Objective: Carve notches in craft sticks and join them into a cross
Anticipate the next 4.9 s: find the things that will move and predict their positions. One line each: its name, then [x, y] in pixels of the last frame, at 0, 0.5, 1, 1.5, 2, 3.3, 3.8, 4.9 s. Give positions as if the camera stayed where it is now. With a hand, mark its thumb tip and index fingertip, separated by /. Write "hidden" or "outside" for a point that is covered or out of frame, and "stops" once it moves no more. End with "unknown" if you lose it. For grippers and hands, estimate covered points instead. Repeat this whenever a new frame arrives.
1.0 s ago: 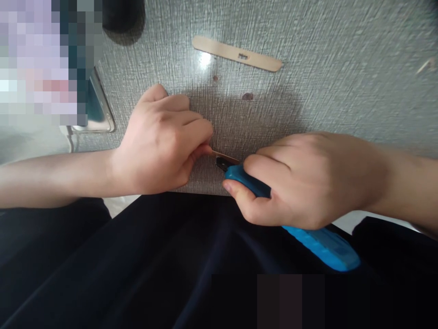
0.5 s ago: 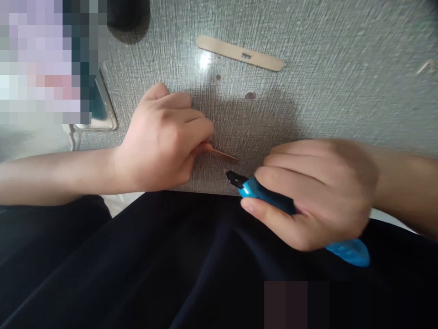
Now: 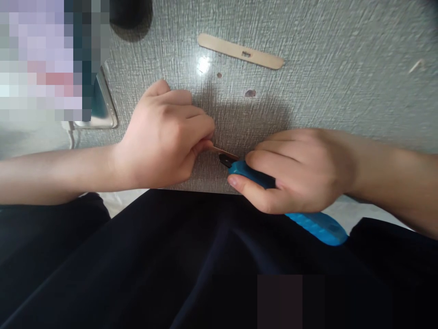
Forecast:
blue utility knife: [285, 200] [291, 197] [318, 193] [305, 204] [301, 198] [301, 191] [294, 192] [270, 194]
wooden craft stick: [215, 147] [223, 133] [230, 127] [194, 105] [196, 109] [209, 115] [211, 129] [214, 131]
left hand: [203, 137]/[190, 146] [213, 131]/[200, 136] [225, 147]/[210, 146] [215, 125]/[196, 122] [207, 101]/[213, 107] [192, 109]/[204, 113] [195, 121]/[199, 127] [195, 127]/[196, 133]
right hand: [243, 170]/[233, 186] [247, 172]/[231, 183] [246, 181]/[234, 163] [250, 183]/[239, 182] [243, 173]/[234, 173] [253, 197]/[224, 154] [244, 186]/[218, 159] [228, 164]/[209, 165]

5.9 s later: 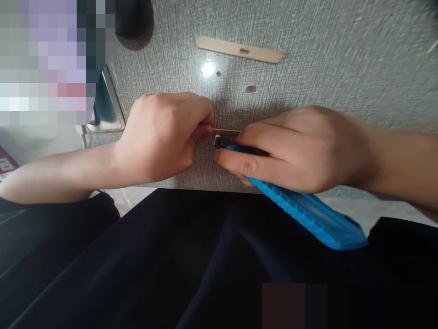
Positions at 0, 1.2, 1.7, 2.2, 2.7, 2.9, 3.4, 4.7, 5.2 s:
blue utility knife: [289, 196] [302, 197] [296, 191] [285, 187] [286, 188] [287, 191] [299, 195] hidden hidden
wooden craft stick: [218, 130] [218, 131] [217, 131] [214, 132] [215, 132] [214, 132] [216, 133] [217, 104] [219, 39]
left hand: [199, 130]/[196, 134] [201, 125]/[200, 137] [199, 125]/[198, 139] [200, 125]/[199, 136] [201, 126]/[199, 137] [200, 125]/[199, 136] [203, 124]/[200, 137] [202, 106]/[193, 117] [203, 62]/[207, 79]
right hand: [236, 157]/[211, 156] [243, 161]/[214, 155] [242, 160]/[213, 161] [233, 156]/[204, 155] [233, 153]/[209, 153] [225, 153]/[216, 158] [224, 151]/[225, 161] [307, 147]/[282, 74] unknown

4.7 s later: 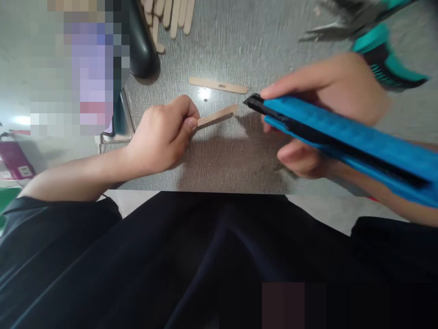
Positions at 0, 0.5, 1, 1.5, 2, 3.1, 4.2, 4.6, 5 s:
blue utility knife: [349, 146] hidden [379, 59] [343, 106] [343, 118] [333, 136] [341, 129] [341, 127] [341, 124]
wooden craft stick: [207, 120] [206, 80] [287, 29] [285, 51] [295, 60] [288, 76] [309, 74] [304, 71] [297, 76]
left hand: [196, 121]/[190, 129] [196, 92]/[199, 104] [286, 46]/[270, 66] [314, 49]/[266, 84] [312, 67]/[272, 95] [281, 92]/[265, 107] [311, 91]/[280, 114] [312, 89]/[281, 110] [315, 91]/[281, 111]

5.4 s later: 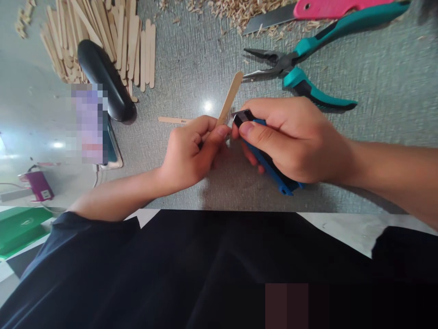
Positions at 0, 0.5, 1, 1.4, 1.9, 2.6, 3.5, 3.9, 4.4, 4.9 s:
blue utility knife: [267, 154] [266, 158] [266, 160] [266, 160] [276, 172] [279, 164] [269, 164] [272, 171] [275, 170] [282, 167]
wooden craft stick: [224, 114] [226, 118] [226, 117] [225, 117] [226, 122] stops
left hand: [234, 124]/[224, 146] [231, 129]/[223, 149] [226, 131]/[219, 151] [226, 130]/[221, 149] [227, 135]/[221, 149] [223, 136]/[219, 154] [226, 134]/[223, 153] [225, 140]/[219, 154] [228, 142]/[219, 153] [228, 137]/[225, 156]
right hand: [230, 130]/[252, 149] [227, 135]/[252, 151] [227, 133]/[252, 145] [227, 131]/[250, 145] [223, 134]/[251, 148] [224, 138]/[252, 157] [225, 138]/[246, 157] [230, 138]/[253, 152] [231, 138]/[254, 150] [223, 141]/[243, 157]

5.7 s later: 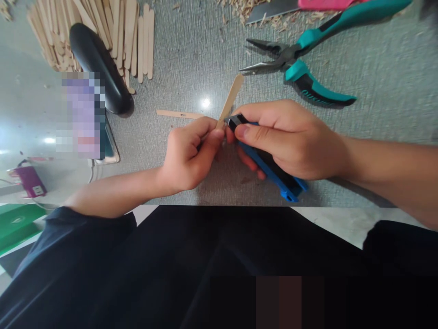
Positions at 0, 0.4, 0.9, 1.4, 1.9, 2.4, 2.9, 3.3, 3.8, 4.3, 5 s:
blue utility knife: [266, 159] [257, 158] [241, 131] [227, 110] [227, 106] [207, 97] [206, 99] [206, 106] [208, 109] [205, 109] [202, 120]
wooden craft stick: [224, 115] [227, 122] [231, 130] [234, 137] stops
teal-handled needle-nose pliers: [300, 58] [300, 58] [300, 58] [298, 61] [291, 52] [276, 71] [266, 90] [265, 95] [264, 106] [265, 95] [262, 101]
left hand: [230, 127]/[223, 147] [225, 135]/[211, 148] [241, 164]/[239, 126] [230, 128]/[219, 137] [226, 128]/[214, 140] [213, 117]/[202, 134] [211, 115]/[201, 134] [206, 103]/[211, 129] [209, 100]/[211, 127] [209, 102]/[206, 131] [204, 117]/[215, 131]
right hand: [224, 135]/[239, 148] [216, 139]/[240, 146] [229, 126]/[230, 116] [262, 98]/[287, 54] [274, 77]/[279, 53] [281, 68]/[253, 80] [255, 94]/[248, 97] [250, 97]/[246, 113] [237, 85]/[246, 108] [227, 143]/[249, 106] [237, 116]/[232, 105]

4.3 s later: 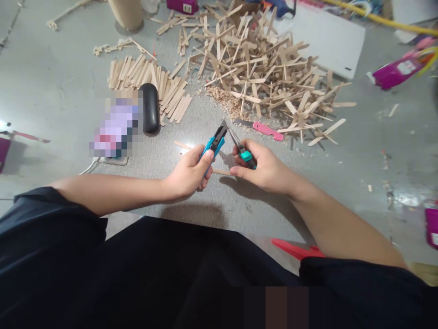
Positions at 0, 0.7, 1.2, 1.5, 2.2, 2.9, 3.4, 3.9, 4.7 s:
blue utility knife: [213, 150] [213, 154] [213, 152] [213, 152] [213, 151] [212, 155] [207, 158] [204, 163] [201, 161]
teal-handled needle-nose pliers: [244, 154] [243, 156] [242, 157] [243, 156] [242, 156] [247, 153] [211, 57] outside [236, 135]
left hand: [217, 147]/[209, 162] [220, 151]/[215, 164] [219, 151]/[214, 164] [220, 151]/[214, 164] [220, 150]/[213, 164] [218, 150]/[213, 165] [210, 154]/[213, 165] [202, 174]/[213, 170] [205, 146]/[206, 161]
right hand: [222, 171]/[234, 157] [232, 158]/[225, 154] [229, 160]/[226, 157] [228, 161]/[228, 158] [225, 163]/[230, 161] [229, 162]/[239, 162] [206, 73]/[205, 69] [119, 14]/[136, 7] [224, 139]/[228, 129]

